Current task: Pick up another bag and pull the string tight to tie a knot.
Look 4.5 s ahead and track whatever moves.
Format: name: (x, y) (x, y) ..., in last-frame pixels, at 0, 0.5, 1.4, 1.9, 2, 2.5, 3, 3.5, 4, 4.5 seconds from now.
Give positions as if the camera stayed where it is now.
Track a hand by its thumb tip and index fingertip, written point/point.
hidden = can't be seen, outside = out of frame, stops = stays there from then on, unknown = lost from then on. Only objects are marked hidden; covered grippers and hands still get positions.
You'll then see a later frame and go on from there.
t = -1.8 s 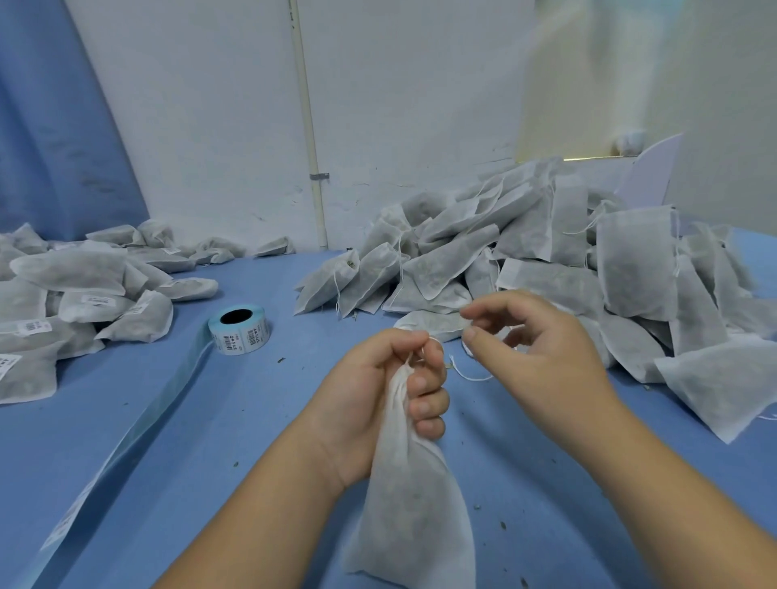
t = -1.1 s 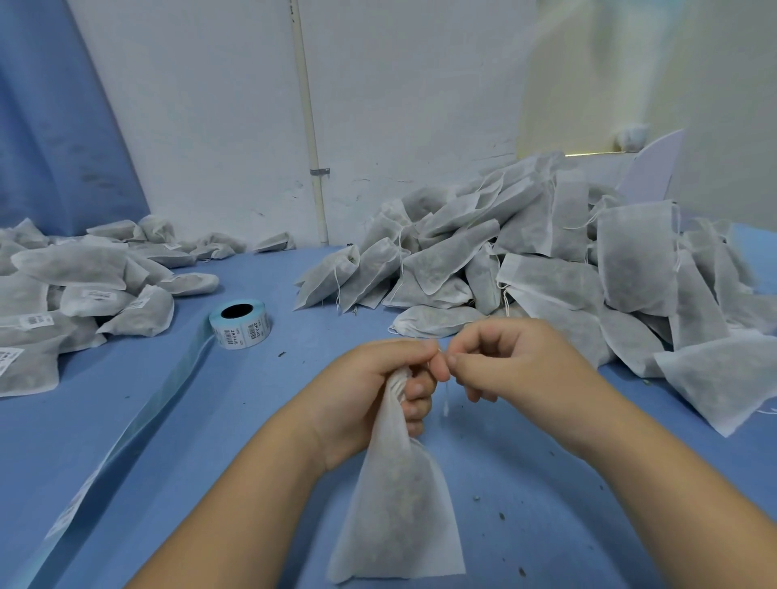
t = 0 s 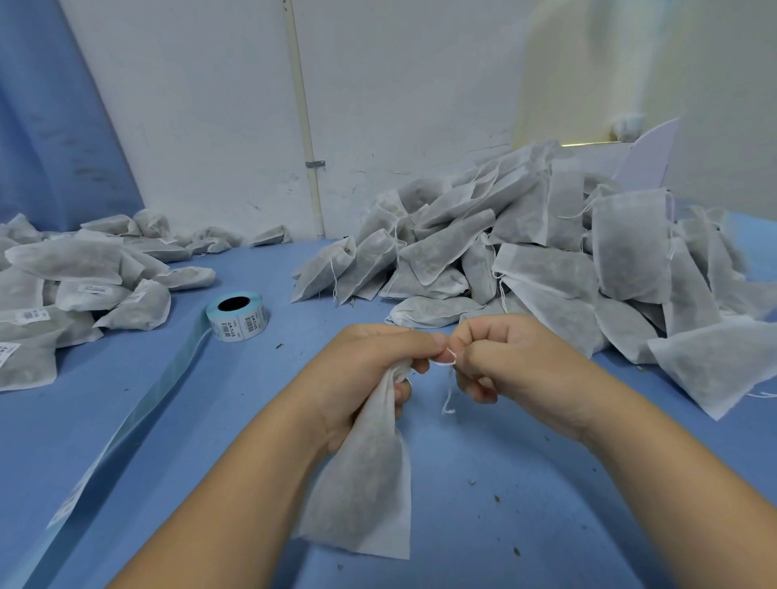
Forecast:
white drawstring sachet: (364, 480) (367, 462) (372, 469) (365, 470) (365, 470) (366, 468) (372, 467) (370, 468) (367, 470) (349, 464)
left hand: (449, 345)/(446, 364) (438, 325)/(438, 351) (443, 329)/(438, 362) (449, 354)/(439, 376) (446, 360)/(439, 378) (456, 364)/(447, 379) (452, 353)/(447, 371) (452, 349)/(443, 369) (452, 349)/(452, 373) (406, 341)/(408, 366)
right hand: (456, 364)/(455, 373) (450, 327)/(451, 334) (440, 351)/(431, 356) (440, 359)/(441, 371) (442, 362)/(442, 372) (438, 357)/(444, 364) (440, 351)/(440, 351) (445, 346)/(441, 355) (447, 348)/(452, 366) (477, 328)/(484, 348)

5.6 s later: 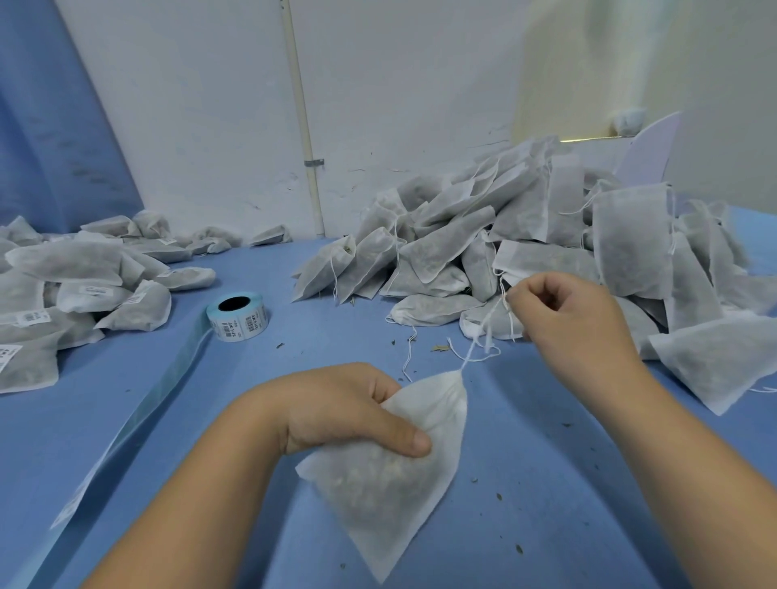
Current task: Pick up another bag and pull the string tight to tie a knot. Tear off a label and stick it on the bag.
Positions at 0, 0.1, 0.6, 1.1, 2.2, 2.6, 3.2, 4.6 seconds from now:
white drawstring sachet: (392, 471) (396, 443) (400, 379) (396, 343) outside outside (22, 462) (54, 445)
white barcode label: (63, 516) (63, 516) (63, 516) (63, 516) (63, 516) (94, 480) (89, 453) (89, 467)
blue label roll with trailing backing strip: (237, 316) (237, 316) (237, 316) (237, 316) (193, 324) (202, 323) (205, 324) (223, 321)
left hand: (426, 447)/(425, 452) (435, 413)/(427, 419) (404, 338)/(414, 360) (413, 329)/(442, 336) outside outside (25, 477)/(55, 483) (67, 495)/(83, 488)
right hand: (512, 291)/(513, 314) (511, 285)/(510, 307) (423, 362)/(430, 372) (422, 368)/(405, 364) (93, 446)/(120, 450) (137, 459)/(136, 446) (125, 443)/(120, 435) (69, 478)/(83, 487)

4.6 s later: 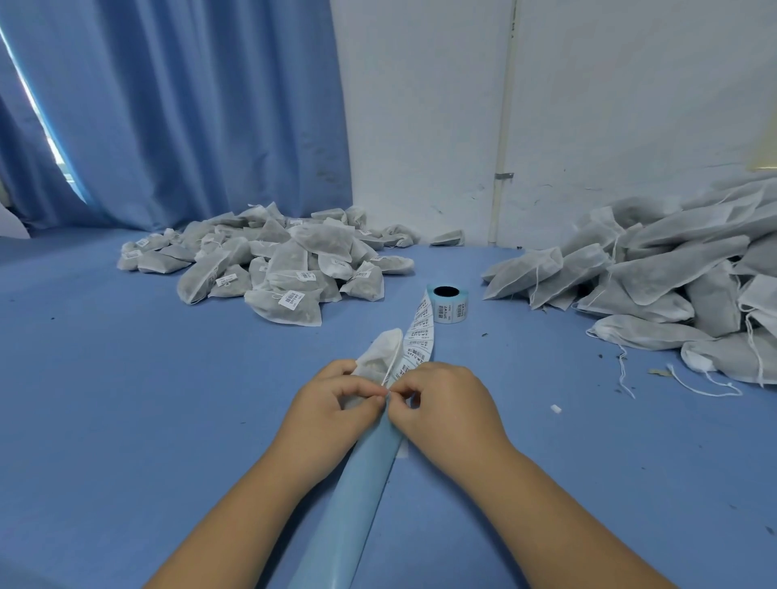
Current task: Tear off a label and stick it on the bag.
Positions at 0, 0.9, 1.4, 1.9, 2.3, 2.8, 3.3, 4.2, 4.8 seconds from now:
white drawstring sachet: (376, 364) (334, 372) (395, 299) (543, 352) (557, 376) (555, 369) (555, 365) (567, 371) (560, 385)
white barcode label: (393, 386) (428, 360) (517, 324) (680, 338) (667, 351) (632, 355) (613, 357) (624, 364) (618, 371)
left hand: (379, 400)/(393, 399) (328, 370)/(342, 387) (409, 295)/(420, 296) (591, 357)/(590, 340) (614, 379)/(610, 355) (621, 376)/(616, 351) (634, 375)/(622, 351) (609, 359)/(606, 335) (626, 337)/(612, 367)
right hand: (388, 389)/(388, 399) (449, 362)/(442, 370) (545, 325)/(530, 325) (714, 344)/(695, 341) (695, 351)/(690, 356) (653, 356)/(648, 365) (629, 362)/(614, 366) (624, 354)/(622, 346) (625, 360)/(616, 357)

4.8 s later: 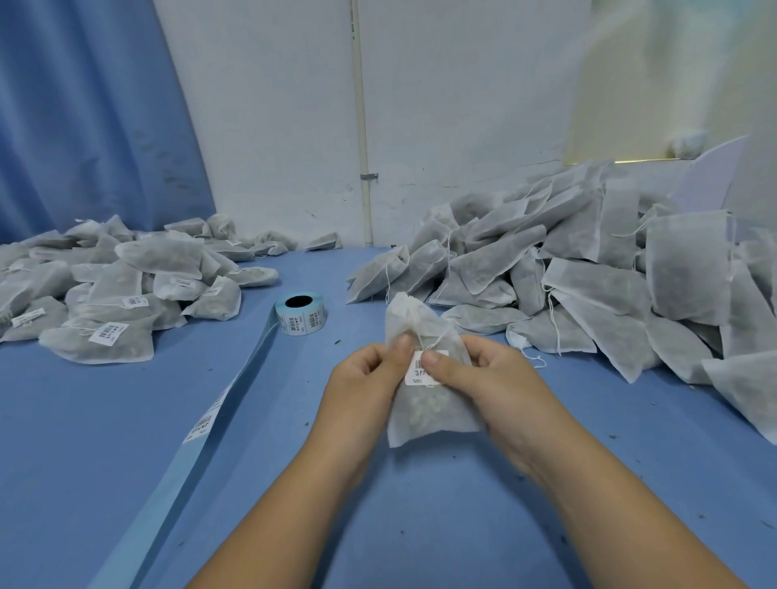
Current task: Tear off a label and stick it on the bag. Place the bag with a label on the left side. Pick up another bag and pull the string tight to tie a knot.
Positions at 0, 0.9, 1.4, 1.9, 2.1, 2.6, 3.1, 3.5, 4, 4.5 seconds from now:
white drawstring sachet: (427, 376) (411, 367) (390, 351) (334, 328) (248, 193) (266, 258) stops
white drawstring sachet: (493, 259) (493, 259) (493, 259) (493, 259) (493, 259) (493, 259) (493, 259) (493, 259) (487, 257) (483, 271)
white barcode label: (425, 368) (411, 364) (389, 348) (315, 317) (225, 180) (252, 219) (277, 253) stops
left hand: (419, 336)/(421, 364) (401, 339)/(413, 361) (372, 362)/(382, 345) (214, 330)/(221, 314) (172, 313)/(179, 303) (313, 289)/(319, 289) (399, 332)/(409, 318) (402, 336)/(414, 320) (407, 339)/(419, 322) (419, 318)/(427, 299)
right hand: (421, 358)/(417, 355) (415, 374)/(404, 360) (396, 361)/(380, 364) (294, 321)/(299, 325) (236, 214)/(239, 219) (360, 305)/(356, 307) (457, 321)/(451, 316) (497, 267)/(492, 272) (498, 271)/(491, 273) (495, 285)/(493, 293)

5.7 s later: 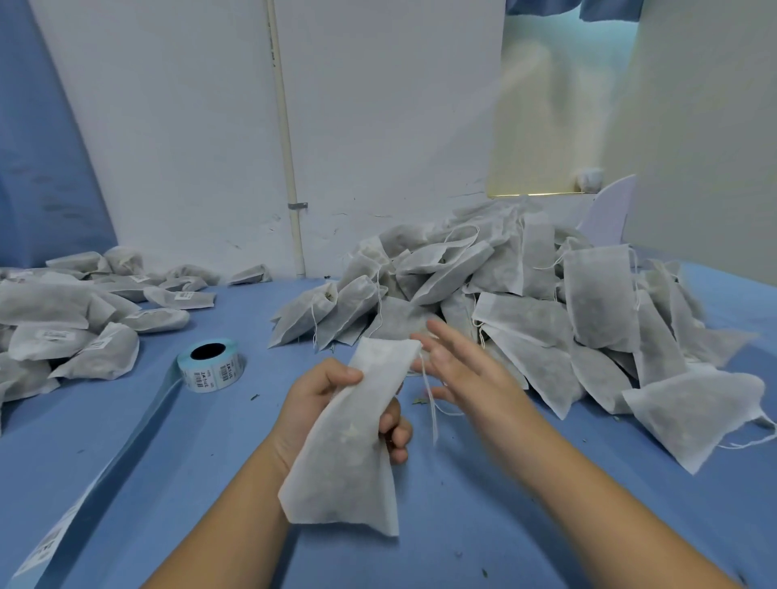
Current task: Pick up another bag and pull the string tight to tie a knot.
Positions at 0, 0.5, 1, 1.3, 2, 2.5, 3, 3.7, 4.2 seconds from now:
white drawstring sachet: (350, 443) (365, 447) (364, 447) (377, 440) (409, 430) (405, 438) (422, 466) (425, 498) (389, 484)
left hand: (374, 387)/(408, 395) (385, 404)/(423, 415) (380, 395)/(415, 423) (395, 372)/(428, 404) (451, 442)/(429, 352) (407, 450)/(435, 391) (469, 480)/(444, 384) (487, 377)/(497, 420) (477, 384)/(471, 435)
right hand: (431, 356)/(421, 320) (429, 359)/(422, 381) (421, 372)/(410, 386) (435, 364)/(435, 384) (459, 355)/(478, 380) (494, 333)/(551, 346) (494, 319)/(540, 342) (504, 320)/(554, 342) (480, 329)/(534, 354)

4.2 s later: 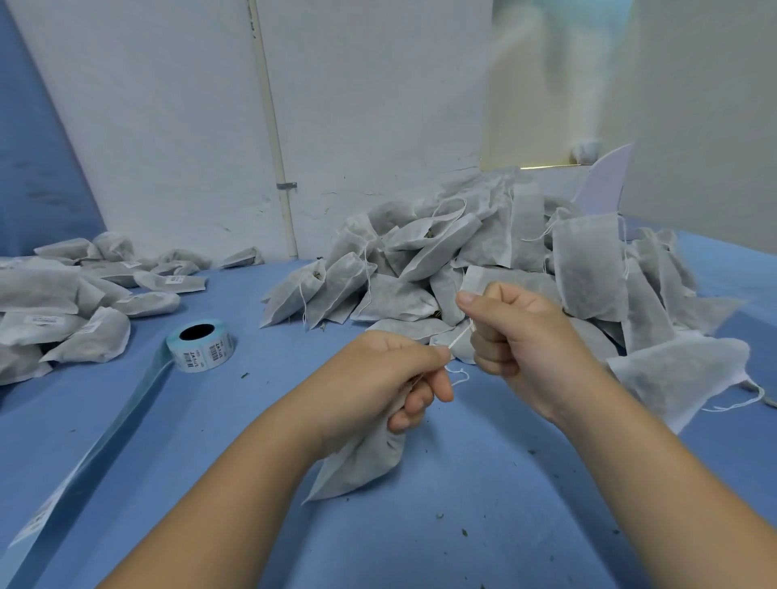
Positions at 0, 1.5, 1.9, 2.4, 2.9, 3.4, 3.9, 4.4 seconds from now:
white drawstring sachet: (367, 449) (348, 456) (351, 460) (367, 467) (371, 481) (359, 483) (359, 486) (348, 483)
left hand: (455, 352)/(447, 400) (434, 349)/(452, 376) (434, 348)/(443, 383) (404, 323)/(413, 345) (396, 331)/(396, 344) (403, 341)/(402, 363) (420, 349)/(421, 372) (429, 355)/(434, 368)
right hand: (458, 298)/(512, 321) (436, 324)/(433, 329) (418, 329)/(422, 343) (417, 330)/(416, 339) (416, 340)/(418, 347) (414, 348)/(414, 360) (434, 363)/(423, 370) (431, 366)/(433, 373)

